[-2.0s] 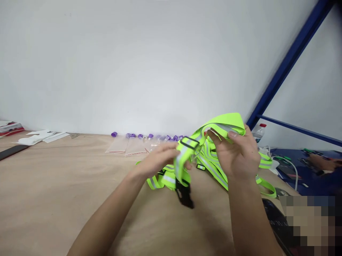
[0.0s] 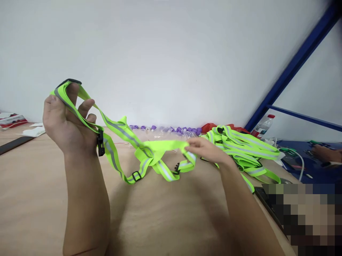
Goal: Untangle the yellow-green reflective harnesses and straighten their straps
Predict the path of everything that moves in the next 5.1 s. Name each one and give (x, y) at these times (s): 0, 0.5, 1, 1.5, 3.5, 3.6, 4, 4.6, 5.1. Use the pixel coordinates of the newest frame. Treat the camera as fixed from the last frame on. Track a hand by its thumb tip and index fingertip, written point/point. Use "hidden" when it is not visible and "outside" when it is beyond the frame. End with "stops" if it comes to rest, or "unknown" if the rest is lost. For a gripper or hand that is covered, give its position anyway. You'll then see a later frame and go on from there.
yellow-green reflective harness: (140, 148) (166, 140) (155, 139) (158, 163) (138, 141) (137, 140) (154, 162) (167, 167) (169, 176)
left hand: (59, 92)/(68, 88) (74, 93)/(88, 90) (54, 86)/(82, 78) (39, 93)/(71, 69) (21, 103)/(29, 61) (10, 102)/(23, 62) (98, 104)/(98, 104) (144, 138)/(138, 144) (154, 139)/(147, 152)
right hand: (185, 147)/(189, 151) (259, 116)/(255, 114) (237, 121)/(237, 118) (217, 127)/(219, 134) unknown

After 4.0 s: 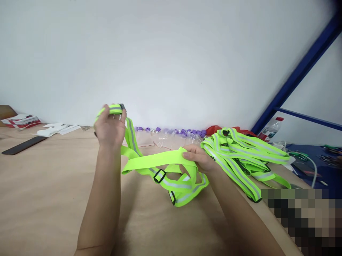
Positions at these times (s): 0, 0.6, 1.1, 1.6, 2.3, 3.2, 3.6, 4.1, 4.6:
yellow-green reflective harness: (160, 164) (172, 169) (175, 177) (187, 163) (181, 170) (179, 161) (180, 164) (166, 150) (169, 148)
left hand: (109, 107)/(108, 107) (150, 139)/(143, 145) (160, 141)/(152, 153) (190, 181)/(165, 177) (183, 148)/(174, 150) (185, 140)/(174, 155) (187, 136)/(184, 158) (159, 113)/(165, 118) (156, 116)/(160, 124)
right hand: (181, 154)/(178, 162) (188, 152)/(185, 160) (193, 143)/(189, 152) (199, 127)/(194, 134) (186, 139)/(190, 152) (189, 142)/(203, 148) (188, 146)/(199, 152) (201, 143)/(196, 137) (199, 144)/(195, 136)

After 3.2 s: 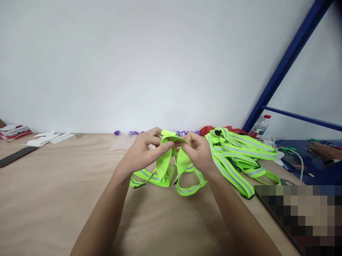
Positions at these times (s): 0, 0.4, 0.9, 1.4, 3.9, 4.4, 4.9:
yellow-green reflective harness: (168, 164) (169, 166) (155, 153) (157, 151) (113, 145) (119, 145) (117, 163)
left hand: (172, 143)/(162, 157) (174, 139)/(173, 160) (145, 118)/(152, 122) (140, 121)/(145, 129) (22, 110)/(21, 106) unknown
right hand: (178, 144)/(191, 149) (177, 148)/(188, 153) (191, 145)/(185, 138) (188, 145)/(184, 137) (181, 155)/(180, 154) (184, 153)/(185, 153) (186, 167)/(189, 166)

